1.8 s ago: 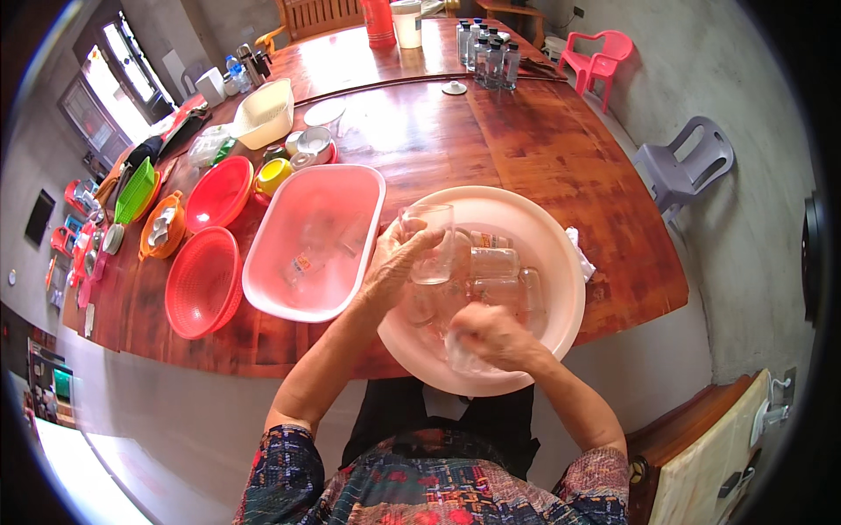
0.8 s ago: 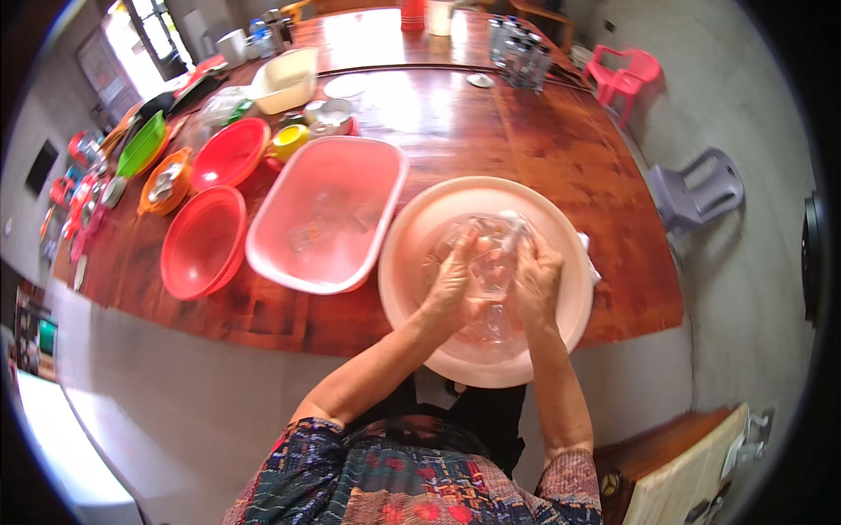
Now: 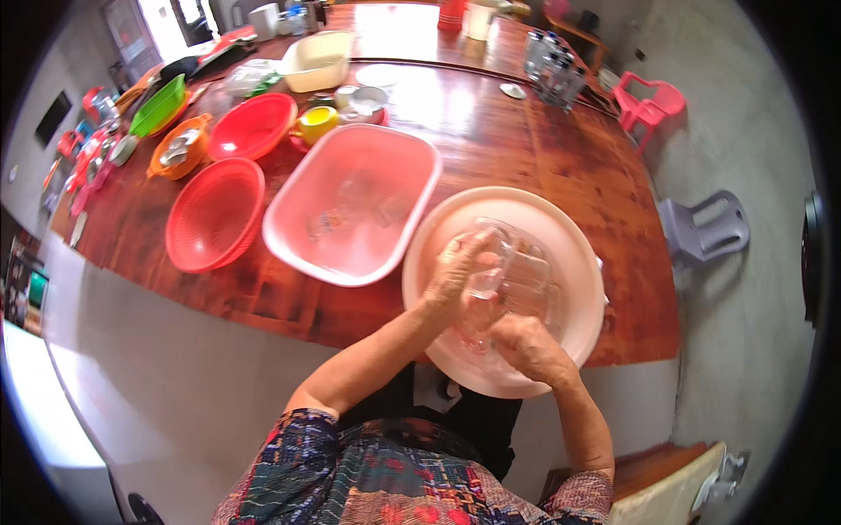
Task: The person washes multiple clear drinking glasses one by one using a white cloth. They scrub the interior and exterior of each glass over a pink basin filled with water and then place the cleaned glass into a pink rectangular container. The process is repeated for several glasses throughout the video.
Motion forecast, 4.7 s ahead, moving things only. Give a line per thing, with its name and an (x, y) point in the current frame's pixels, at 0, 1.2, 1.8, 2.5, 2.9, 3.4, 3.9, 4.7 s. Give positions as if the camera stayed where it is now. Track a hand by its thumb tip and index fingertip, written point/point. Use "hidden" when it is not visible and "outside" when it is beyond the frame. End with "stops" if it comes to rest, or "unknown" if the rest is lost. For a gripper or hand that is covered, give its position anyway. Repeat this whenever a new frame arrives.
white cloth: (481, 339) (553, 257) (512, 292) (491, 308) (558, 299) (539, 304) (468, 322) (505, 289)
clear drinking glass: (489, 259) (540, 283) (511, 284) (516, 299) (515, 294) (346, 233) (354, 236) (370, 241)
clear glass with orange logo: (455, 290) (455, 290) (455, 290) (455, 290) (455, 290) (455, 290) (455, 290) (484, 297)
left hand: (490, 231)/(488, 237) (537, 299)/(530, 249) (503, 324)/(509, 266) (495, 321)/(522, 276) (485, 291)/(516, 268) (374, 244)/(343, 209) (415, 244)/(414, 226) (492, 281)/(487, 282)
right hand: (500, 346)/(495, 342) (552, 259)/(538, 230) (528, 302)/(526, 279) (505, 320)/(496, 311) (568, 301)/(557, 296) (551, 308)/(543, 302) (485, 342)/(476, 332) (514, 311)/(520, 299)

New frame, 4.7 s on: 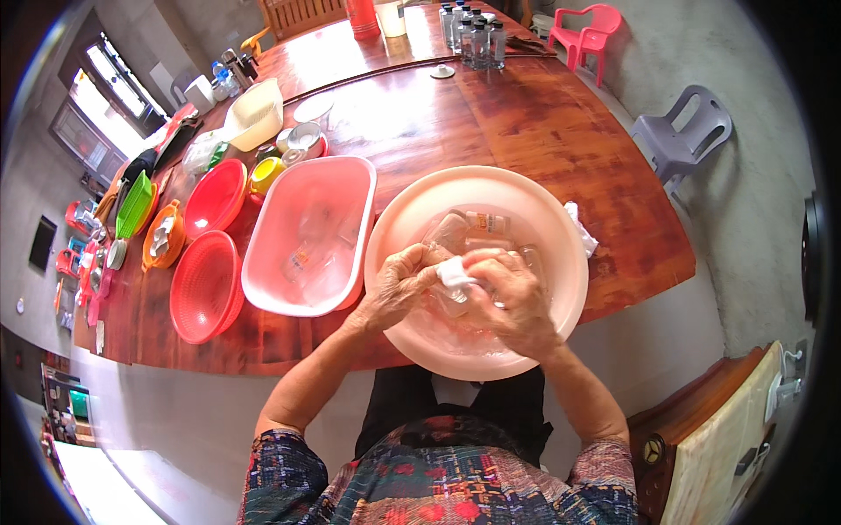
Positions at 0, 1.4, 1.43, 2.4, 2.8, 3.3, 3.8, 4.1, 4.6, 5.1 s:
white cloth: (453, 273) (485, 219) (491, 219) (508, 207) (507, 239) (505, 285) (497, 272) (492, 264) (494, 219) (486, 253)
clear glass with orange logo: (444, 286) (481, 261) (486, 260) (491, 232) (477, 237) (475, 237) (463, 244) (455, 252) (475, 245) (477, 269)
left hand: (444, 269)/(443, 270) (459, 231)/(475, 229) (462, 231)/(477, 229) (469, 218)/(487, 216) (461, 208)/(478, 207) (487, 209)/(479, 213) (465, 213)/(460, 218) (440, 219)/(461, 216) (477, 218)/(474, 222) (489, 274)/(471, 246)
right hand: (471, 291)/(473, 277) (493, 239)/(492, 221) (496, 237)/(495, 220) (506, 218)/(503, 209) (507, 235)/(495, 228) (500, 279)/(491, 263) (472, 335)/(466, 323) (500, 263)/(493, 251) (496, 224)/(493, 209) (495, 272)/(480, 262)

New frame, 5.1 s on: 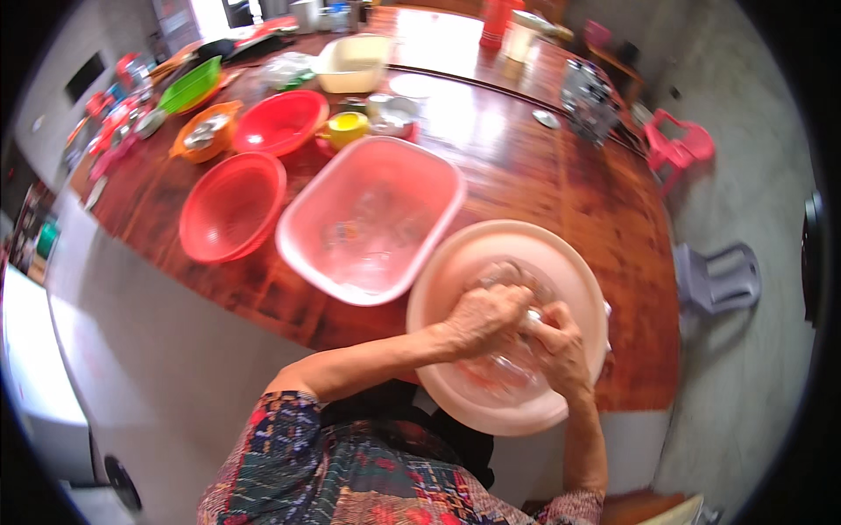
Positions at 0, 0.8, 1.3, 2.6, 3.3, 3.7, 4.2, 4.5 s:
white cloth: (531, 319) (518, 339) hidden hidden (530, 295) (527, 323) (517, 335) (548, 342)
clear glass with orange logo: (515, 328) (495, 341) (485, 351) (487, 292) (519, 328) (517, 328) (525, 303) (516, 307)
left hand: (523, 337)/(522, 306) (490, 369)/(505, 331) (501, 376)/(508, 348) (509, 286)/(501, 294) (512, 287)/(533, 300) (514, 290)/(525, 303) (539, 306)/(528, 283) (532, 328)/(527, 288)
right hand: (530, 339)/(523, 325) (510, 359)/(501, 357) (516, 340)/(504, 328) (480, 383)/(475, 380) (532, 300)/(537, 283) (532, 329)/(545, 299) (529, 327)/(515, 316) (545, 348)/(544, 331)

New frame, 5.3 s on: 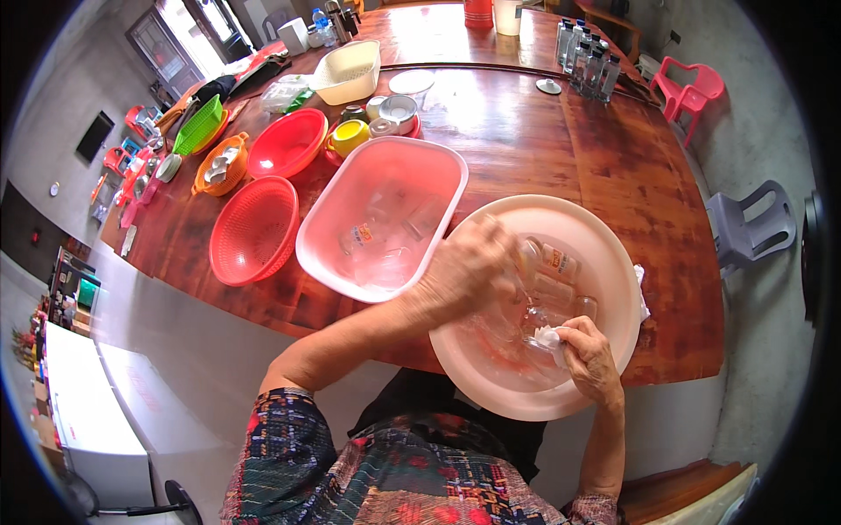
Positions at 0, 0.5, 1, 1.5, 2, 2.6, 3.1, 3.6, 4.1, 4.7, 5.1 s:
white cloth: (548, 340) (540, 342) (541, 340) (494, 351) (525, 319) (552, 277) (507, 301) (511, 296) (524, 286) (498, 347) (531, 273)
clear glass with orange logo: (499, 276) (396, 195) (396, 196) (405, 199) stops
ribbed clear drinking glass: hidden (496, 324) (496, 324) (496, 324) (499, 328) (532, 304) (493, 286) (512, 293) (511, 286) (500, 282) (526, 309)
left hand: (510, 282)/(509, 239) (430, 193)/(403, 181) (426, 191)/(402, 172) (483, 297)/(470, 286) (492, 320)/(489, 313) (514, 285)/(513, 273) (492, 255)/(491, 252) (500, 258)/(526, 271) (498, 244)/(521, 250) (490, 245)/(506, 255) (523, 271)/(542, 279)
right hand: (565, 345)/(557, 333) (558, 351)/(551, 340) (557, 349)/(551, 338) (499, 372)/(500, 368) (534, 334)/(530, 318) (544, 289)/(542, 278) (497, 320)/(498, 313) (527, 320)/(519, 303) (521, 321)/(525, 298) (512, 349)/(509, 343) (539, 282)/(543, 266)

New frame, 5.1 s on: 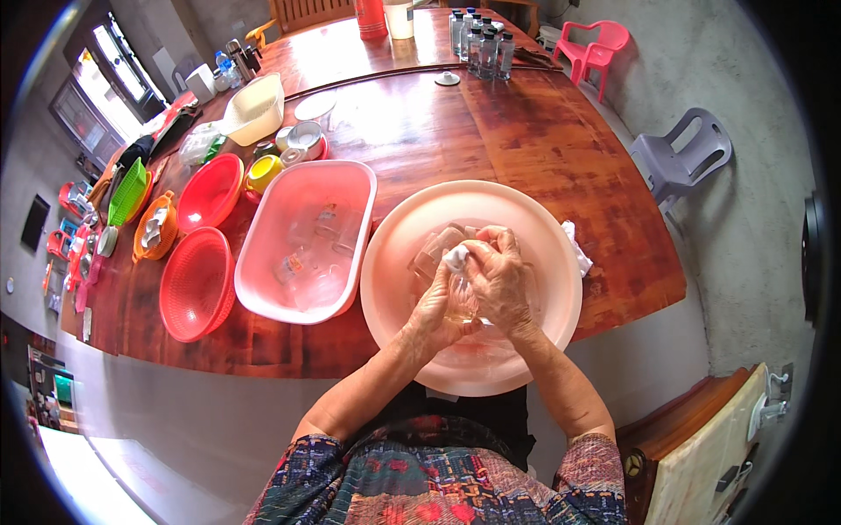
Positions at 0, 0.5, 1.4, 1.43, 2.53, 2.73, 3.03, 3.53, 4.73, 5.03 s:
white cloth: (456, 257) (464, 297) (442, 316) (438, 305) (458, 262) (463, 277) (462, 344) (461, 341) hidden hidden
ribbed clear drinking glass: (460, 291) (449, 289) (436, 305) (437, 301) (455, 299) (452, 288) (469, 284) (285, 242) (288, 258) (288, 258)
left hand: (449, 257)/(472, 260) (466, 319)/(456, 270) (446, 337)/(448, 289) (447, 336)/(449, 287) (445, 270)/(465, 283) (450, 266)/(460, 272) (470, 303)/(455, 252) (300, 251)/(275, 231) (440, 283)/(421, 226) (431, 304)/(413, 246)
right hand: (466, 263)/(466, 248) (479, 314)/(463, 300) (457, 323)/(449, 316) (456, 316)/(449, 307) (470, 249)/(470, 244) (481, 283)/(481, 276) (476, 332)/(477, 329) (477, 329)/(475, 327) (443, 353)/(441, 350) (441, 354)/(441, 350)

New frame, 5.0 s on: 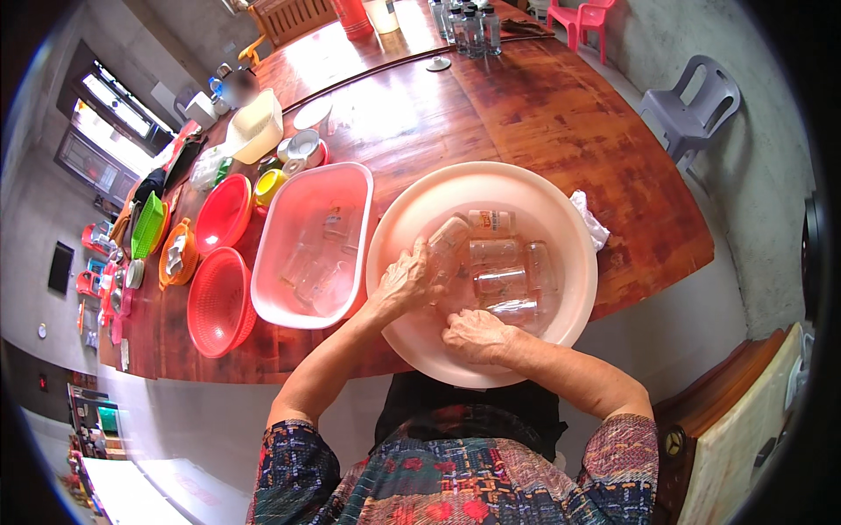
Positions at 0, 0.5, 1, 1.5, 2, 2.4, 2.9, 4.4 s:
white cloth: hidden (448, 283) (450, 272) (446, 293) (449, 284) (464, 227) (462, 309) (476, 263)
clear drinking glass: (444, 278) (444, 255) (435, 261) (424, 252) (443, 260) (446, 265) (431, 252) (453, 280)
left hand: (445, 294)/(421, 238) (434, 241)/(445, 233) (416, 240)/(445, 232) (408, 238)/(427, 230) (432, 239)/(443, 231) (435, 240)/(463, 227) (411, 240)/(429, 234) (478, 287)/(470, 254)
right hand: (460, 344)/(461, 340) (458, 298)/(460, 277) (463, 285)/(463, 267) (461, 293)/(460, 281) (465, 297)/(452, 276) (475, 227)/(472, 208) (469, 317)/(469, 308) (488, 285)/(483, 281)

